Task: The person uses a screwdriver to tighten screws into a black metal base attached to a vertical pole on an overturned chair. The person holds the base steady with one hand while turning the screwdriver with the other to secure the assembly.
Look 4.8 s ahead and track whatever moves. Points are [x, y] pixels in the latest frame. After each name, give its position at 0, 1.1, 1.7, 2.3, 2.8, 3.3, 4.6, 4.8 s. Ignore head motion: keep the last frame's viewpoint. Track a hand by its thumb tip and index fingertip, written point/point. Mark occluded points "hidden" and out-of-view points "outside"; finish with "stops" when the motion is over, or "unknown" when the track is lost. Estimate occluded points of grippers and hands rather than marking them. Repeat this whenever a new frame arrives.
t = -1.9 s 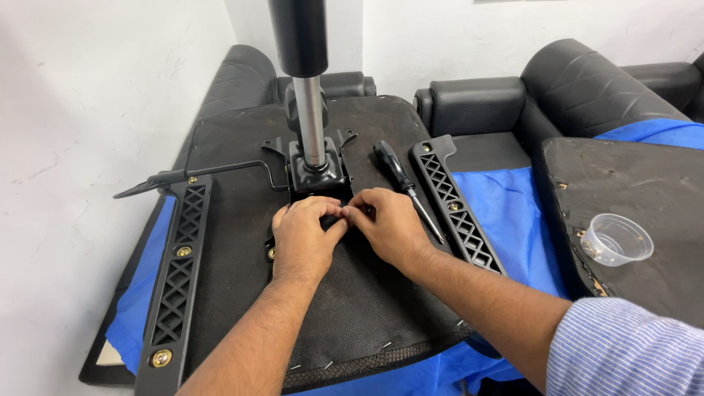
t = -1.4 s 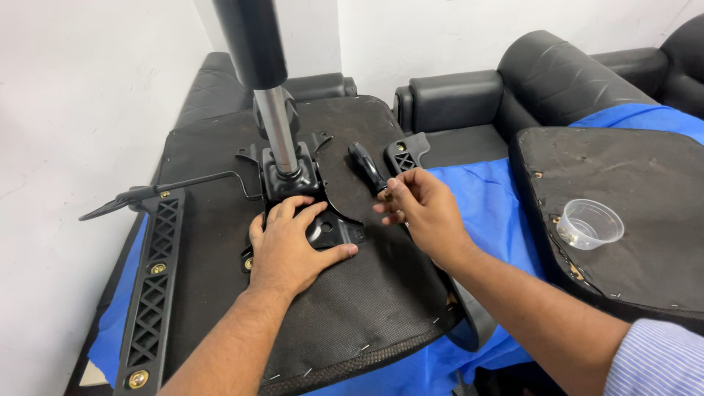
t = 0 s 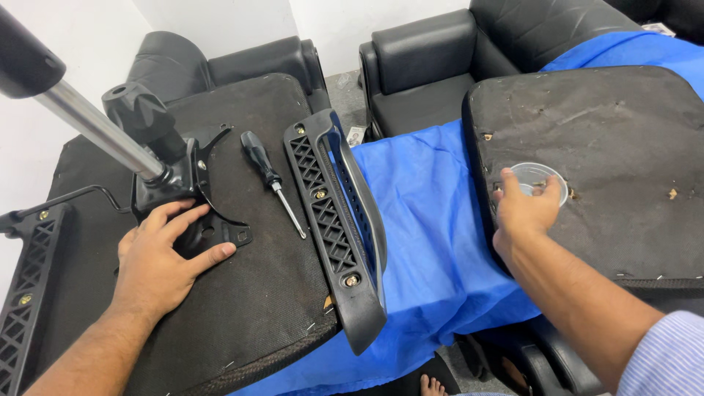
black-handled screwdriver: [272, 180] [253, 184] [234, 194] [224, 191] [231, 192] [233, 190] [87, 219] [58, 227]
overturned black chair seat with pole: [181, 236] [181, 236] [183, 254] [189, 252] [186, 252] [186, 253] [142, 272] [142, 272]
left hand: [231, 252]/[206, 211] [220, 272]/[182, 223] [178, 276]/[152, 230] [157, 282]/[132, 238] [156, 281]/[130, 233] [118, 296]/[94, 260] stops
right hand: [506, 174]/[544, 176] [243, 200]/[258, 190] [215, 214]/[243, 204] [213, 204]/[234, 203] [220, 204]/[241, 202] [220, 205]/[243, 203] [70, 237]/[82, 222] [43, 248]/[62, 231]

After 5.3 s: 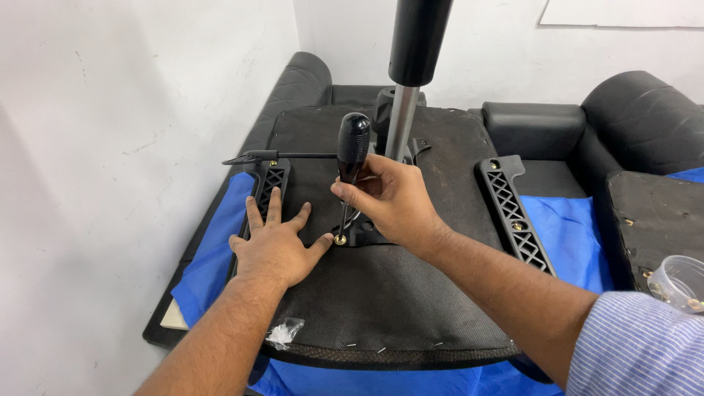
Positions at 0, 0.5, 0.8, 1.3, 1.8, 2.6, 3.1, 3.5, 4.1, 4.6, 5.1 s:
black-handled screwdriver: [349, 174] [355, 175] [363, 179] [360, 174] [363, 178] [357, 179] [359, 176] [357, 176] [382, 113] [361, 60] [334, 79]
right hand: [337, 188]/[342, 180] [340, 184]/[344, 161] [351, 159]/[360, 164] [350, 166]/[358, 158] [369, 138]/[363, 154] [347, 152]/[349, 138] [362, 123]/[354, 137] [335, 155]/[345, 152] [358, 146]/[335, 153] [331, 85]/[307, 101] [321, 105]/[303, 110]

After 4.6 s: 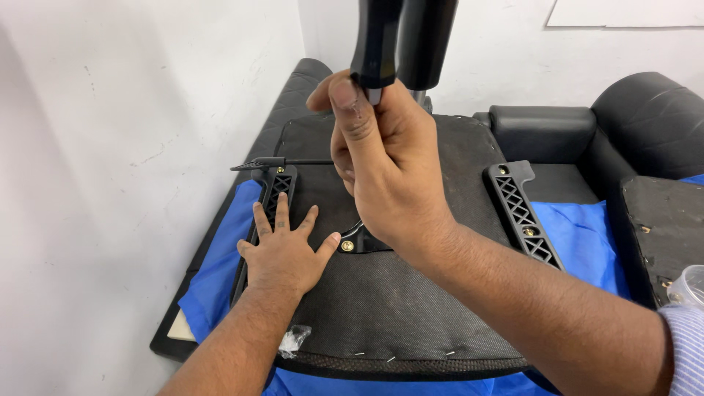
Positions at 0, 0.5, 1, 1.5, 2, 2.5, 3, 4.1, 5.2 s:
black-handled screwdriver: [375, 68] [345, 87] [400, 158] [406, 172] [381, 176] [380, 177] [375, 181] [381, 179] [371, 186]
right hand: [345, 96]/[317, 110] [333, 115]/[312, 119] [407, 154]/[393, 154] [395, 179]/[394, 168] [371, 185]/[371, 171] [369, 188]/[368, 174] [356, 189]/[358, 185] [363, 185]/[377, 157] [355, 198]/[351, 183]

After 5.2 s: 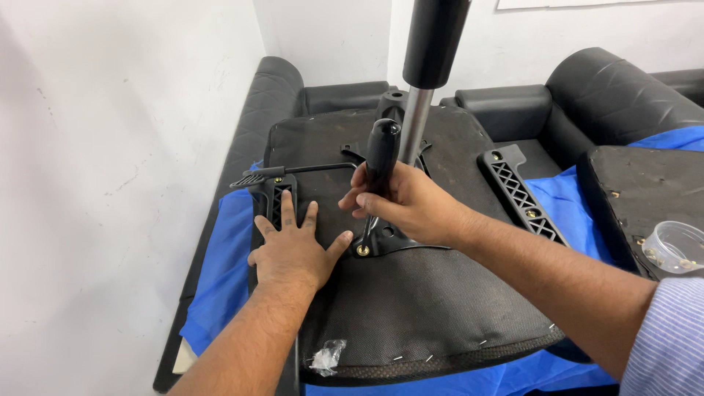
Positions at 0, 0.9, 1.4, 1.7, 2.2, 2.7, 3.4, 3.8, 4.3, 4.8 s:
black-handled screwdriver: [376, 185] [378, 184] [383, 178] [378, 188] [385, 187] [378, 193] [384, 190] [389, 188] stops
right hand: [362, 198]/[355, 183] [390, 113]/[371, 151] [394, 105]/[377, 139] [393, 120]/[367, 148] [401, 130]/[383, 152] [396, 143]/[368, 175] [413, 123]/[377, 158] [411, 124]/[389, 149] [414, 112]/[382, 140] [419, 119]/[393, 143]

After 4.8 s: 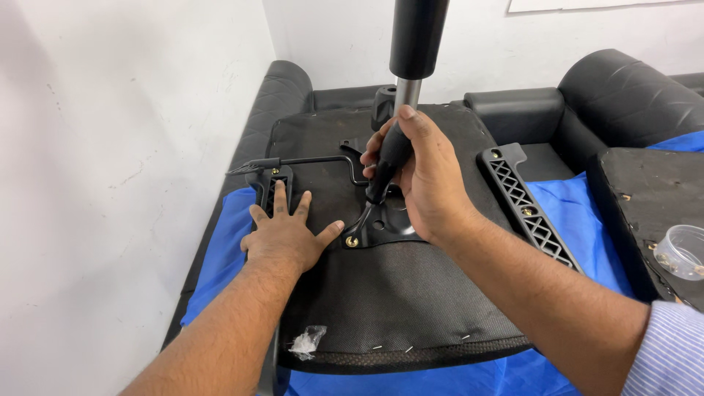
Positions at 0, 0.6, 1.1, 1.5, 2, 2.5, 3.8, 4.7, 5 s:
black-handled screwdriver: [383, 176] [375, 176] [378, 180] [379, 176] [373, 177] [377, 176] [365, 171] stops
right hand: [408, 109]/[385, 134] [407, 111]/[371, 138] [401, 121]/[368, 150] [407, 111]/[385, 142] [405, 112]/[367, 141] [400, 109]/[375, 137] [390, 102]/[365, 130] [390, 100]/[357, 130] [390, 101]/[350, 138]

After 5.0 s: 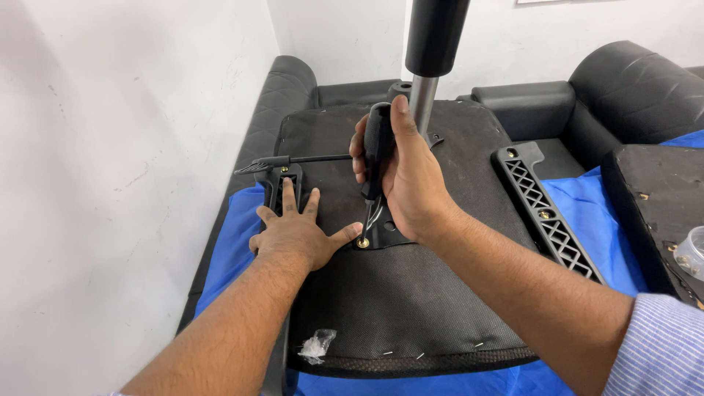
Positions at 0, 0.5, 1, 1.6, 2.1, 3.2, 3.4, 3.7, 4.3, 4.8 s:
right hand: [405, 99]/[362, 137] [407, 102]/[370, 135] [411, 98]/[371, 138] [404, 103]/[371, 138] [414, 99]/[382, 137] [411, 91]/[374, 127] [403, 96]/[378, 130] [401, 91]/[372, 124] [413, 90]/[372, 121] [402, 95]/[376, 132]

